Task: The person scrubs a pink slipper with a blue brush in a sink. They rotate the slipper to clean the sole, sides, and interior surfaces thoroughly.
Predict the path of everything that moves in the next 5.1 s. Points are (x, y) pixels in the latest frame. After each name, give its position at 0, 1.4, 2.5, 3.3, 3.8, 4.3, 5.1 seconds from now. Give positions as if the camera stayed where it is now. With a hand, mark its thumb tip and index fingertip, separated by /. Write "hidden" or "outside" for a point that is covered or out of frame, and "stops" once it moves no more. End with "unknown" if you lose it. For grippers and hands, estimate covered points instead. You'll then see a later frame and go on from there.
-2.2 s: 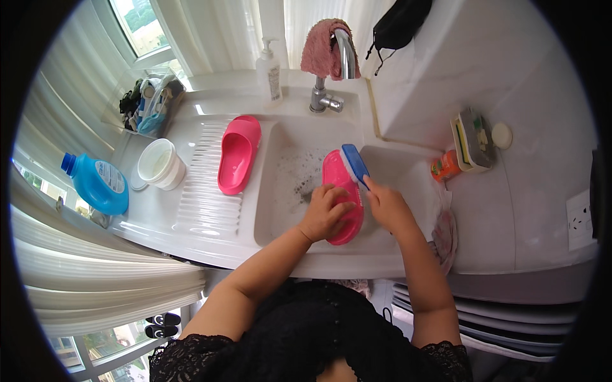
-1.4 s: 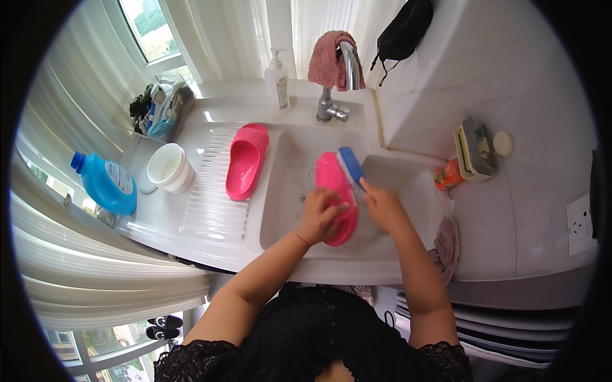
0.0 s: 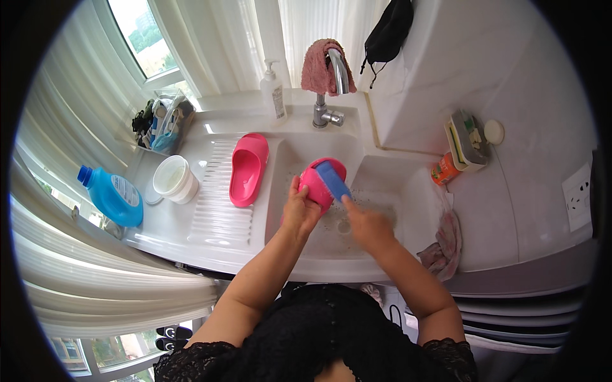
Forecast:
pink slipper: (319, 187) (319, 198) (324, 202) (336, 204) (325, 198) (329, 204) (324, 214)
blue scrub brush: (336, 185) (328, 200) (353, 191) (355, 171) (348, 193) (374, 206) (376, 222)
left hand: (305, 185)/(297, 175) (317, 202)/(304, 181) (306, 192)/(310, 184) (313, 195)/(319, 189) (315, 195)/(311, 181) (331, 206)/(325, 186) (333, 213)/(331, 194)
right hand: (351, 224)/(343, 204) (355, 227)/(344, 207) (360, 236)/(354, 213) (354, 215)/(356, 194) (364, 221)/(362, 202) (404, 227)/(386, 214) (413, 238)/(394, 228)

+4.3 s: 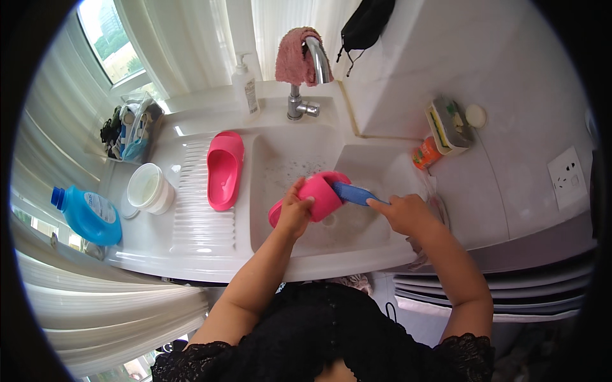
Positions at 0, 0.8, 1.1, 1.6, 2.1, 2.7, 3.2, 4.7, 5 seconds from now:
pink slipper: (311, 199) (307, 209) (309, 212) (307, 210) (307, 209) (310, 208) (309, 207) (321, 198) (316, 195)
blue scrub brush: (359, 196) (362, 212) (363, 207) (364, 221) (366, 208) (362, 221) (359, 218) (310, 172) (297, 175)
left hand: (313, 200)/(305, 180) (316, 207)/(312, 187) (318, 212)/(316, 190) (318, 216)/(321, 194) (317, 213)/(320, 190) (321, 215)/(325, 192) (317, 207)/(315, 185) (305, 189)/(306, 177) (298, 187)/(305, 179)
right hand: (391, 214)/(371, 203) (401, 224)/(381, 217) (402, 223)/(380, 215) (401, 224)/(380, 220) (410, 219)/(388, 209) (401, 230)/(380, 225) (392, 232)/(376, 221) (320, 208)/(337, 171) (324, 197)/(324, 170)

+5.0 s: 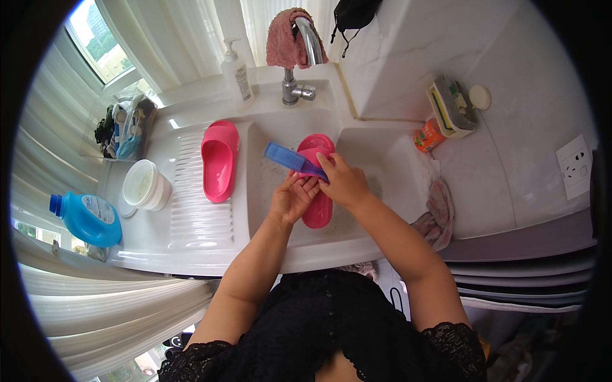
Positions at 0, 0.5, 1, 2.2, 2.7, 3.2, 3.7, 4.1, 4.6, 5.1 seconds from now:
pink slipper: (316, 181) (294, 193) (293, 197) (290, 194) (302, 183) (290, 175) (291, 194) (295, 181) (290, 180) (305, 183)
blue scrub brush: (295, 161) (319, 175) (326, 182) (337, 192) (335, 190) (330, 191) (336, 189) (334, 187) (297, 182) (310, 169)
left hand: (297, 173)/(303, 165) (295, 182)/(287, 185) (296, 201)/(274, 196) (291, 210)/(284, 205) (300, 186)/(291, 191) (283, 182)/(266, 178) (295, 202)/(287, 197) (288, 190)/(281, 185) (293, 195)/(286, 177) (300, 195)/(293, 177)
right hand: (324, 183)/(323, 155) (328, 197)/(333, 190) (334, 203)/(339, 198) (349, 208)/(351, 198) (343, 203)/(343, 193) (344, 205)/(342, 196) (346, 206)/(346, 196) (346, 203)/(345, 194) (307, 200)/(309, 186) (315, 193)/(315, 180)

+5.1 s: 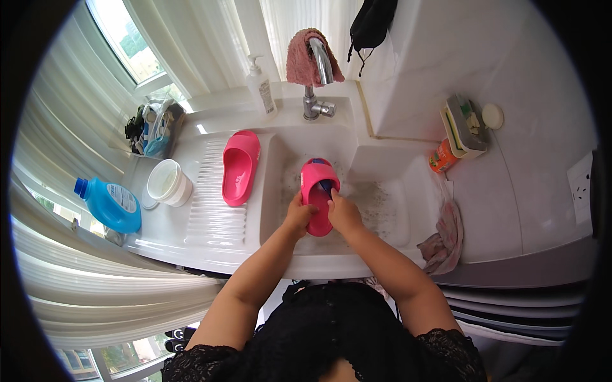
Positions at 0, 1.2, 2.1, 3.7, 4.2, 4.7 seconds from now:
pink slipper: (319, 197) (315, 212) (310, 193) (318, 217) (310, 173) (303, 162)
blue scrub brush: (325, 183) (319, 204) (323, 194) (366, 217) (361, 197) (363, 210)
left hand: (314, 208)/(310, 190) (316, 218)/(316, 214) (307, 206)/(299, 195) (300, 223)/(298, 220) (292, 189)/(287, 176) (284, 185)/(277, 171)
right hand: (327, 206)/(330, 195) (323, 218)/(325, 214) (336, 219)/(336, 206) (371, 232)/(373, 230) (378, 221)/(377, 204) (378, 222)/(377, 210)

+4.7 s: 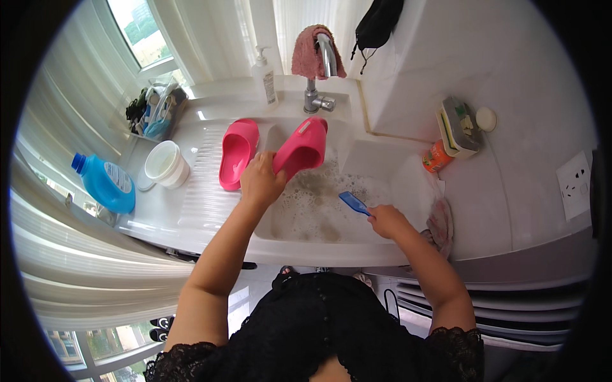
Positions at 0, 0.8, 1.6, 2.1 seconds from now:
pink slipper: (300, 151) (294, 164) (291, 170) (292, 170)
blue scrub brush: (356, 203) (359, 205) (350, 200) (359, 140)
left hand: (280, 172)/(274, 158) (277, 180)/(269, 173) (278, 189)/(272, 185) (279, 189)/(272, 183)
right hand: (370, 215)/(369, 204) (371, 213)/(365, 214) (362, 207)/(361, 202) (366, 150)/(360, 155)

